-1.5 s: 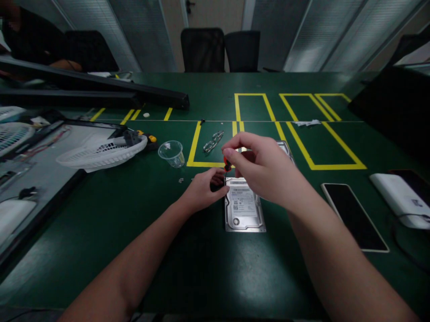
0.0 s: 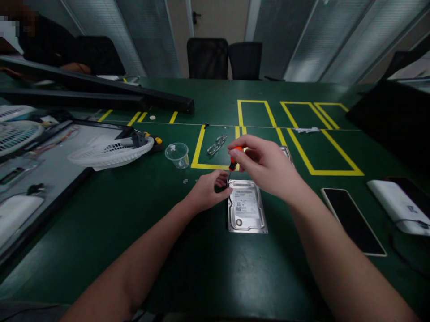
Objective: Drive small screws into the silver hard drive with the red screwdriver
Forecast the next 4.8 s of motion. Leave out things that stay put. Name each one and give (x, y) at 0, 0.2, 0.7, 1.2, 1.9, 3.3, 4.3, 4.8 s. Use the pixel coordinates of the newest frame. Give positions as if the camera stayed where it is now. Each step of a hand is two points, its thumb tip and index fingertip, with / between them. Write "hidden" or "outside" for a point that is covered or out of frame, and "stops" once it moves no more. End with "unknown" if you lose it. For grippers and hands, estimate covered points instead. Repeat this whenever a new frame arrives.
red and black screwdriver: (232, 164) (234, 164) (235, 164) (236, 170) (238, 179) (231, 188) (237, 182) (234, 181)
right hand: (229, 153)/(227, 154) (229, 153)/(234, 155) (237, 146)/(227, 148) (232, 155)/(234, 159) (230, 160)/(234, 168) (224, 166)/(225, 171) (238, 155)/(237, 163) (234, 155)/(231, 161)

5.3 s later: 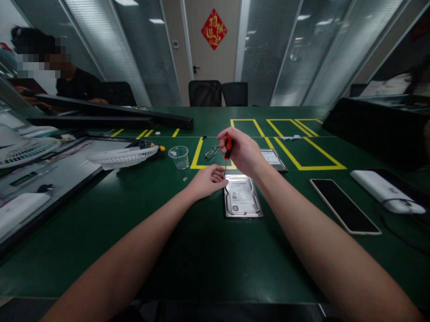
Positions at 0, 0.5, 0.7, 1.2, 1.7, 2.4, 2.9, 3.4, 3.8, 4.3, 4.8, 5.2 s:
left hand: (228, 182)/(225, 173) (229, 182)/(226, 173) (230, 183)/(226, 173) (234, 189)/(229, 166) (232, 194)/(229, 167) (231, 199)/(230, 170) (230, 198)/(229, 171) (231, 197)/(227, 184) stops
right hand: (226, 129)/(221, 138) (222, 133)/(229, 137) (225, 130)/(226, 137) (222, 130)/(224, 140) (221, 134)/(223, 142) (224, 133)/(221, 145) (219, 139)/(217, 147) (217, 142)/(222, 148) (222, 134)/(218, 146) (216, 139)/(222, 141) (222, 136)/(221, 145) (214, 145)/(223, 143)

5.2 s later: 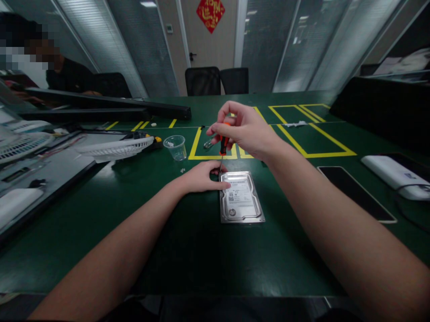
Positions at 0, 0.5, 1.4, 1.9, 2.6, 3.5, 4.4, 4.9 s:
right hand: (209, 127)/(219, 124) (212, 122)/(216, 128) (206, 130)/(215, 132) (209, 116)/(212, 134) (209, 127)/(214, 129) (207, 126)/(218, 125) (210, 129)/(218, 126) (212, 117)/(212, 130)

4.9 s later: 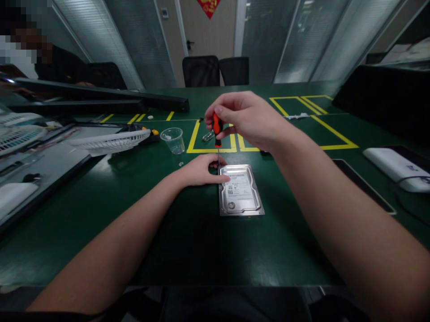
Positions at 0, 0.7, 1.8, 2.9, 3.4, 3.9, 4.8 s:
right hand: (210, 106)/(210, 119) (210, 105)/(208, 120) (207, 116)/(216, 120) (202, 113)/(214, 118) (207, 117)/(215, 120) (216, 109)/(208, 119) (209, 114)/(210, 120)

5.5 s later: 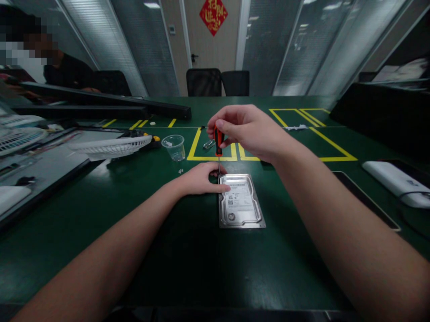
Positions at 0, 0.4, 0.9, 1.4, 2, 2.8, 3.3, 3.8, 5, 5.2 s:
right hand: (213, 124)/(212, 130) (208, 130)/(216, 130) (207, 129)/(220, 129) (212, 122)/(214, 130) (216, 118)/(210, 129) (214, 121)/(208, 131) (210, 133)/(225, 131) (205, 133)/(222, 129) (206, 116)/(215, 135) (208, 119)/(212, 136)

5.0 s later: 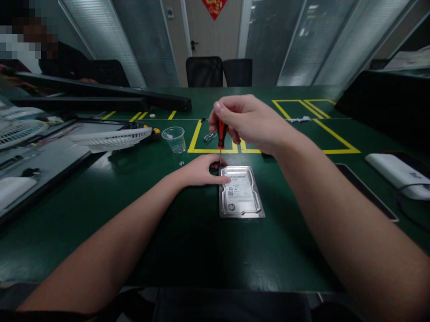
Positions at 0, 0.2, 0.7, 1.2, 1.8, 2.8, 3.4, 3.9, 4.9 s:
right hand: (206, 105)/(215, 125) (208, 108)/(213, 126) (209, 120)/(220, 120) (216, 110)/(215, 122) (210, 113)/(216, 119) (210, 111)/(215, 125) (211, 124)/(220, 122) (212, 112)/(212, 124) (211, 116)/(214, 125)

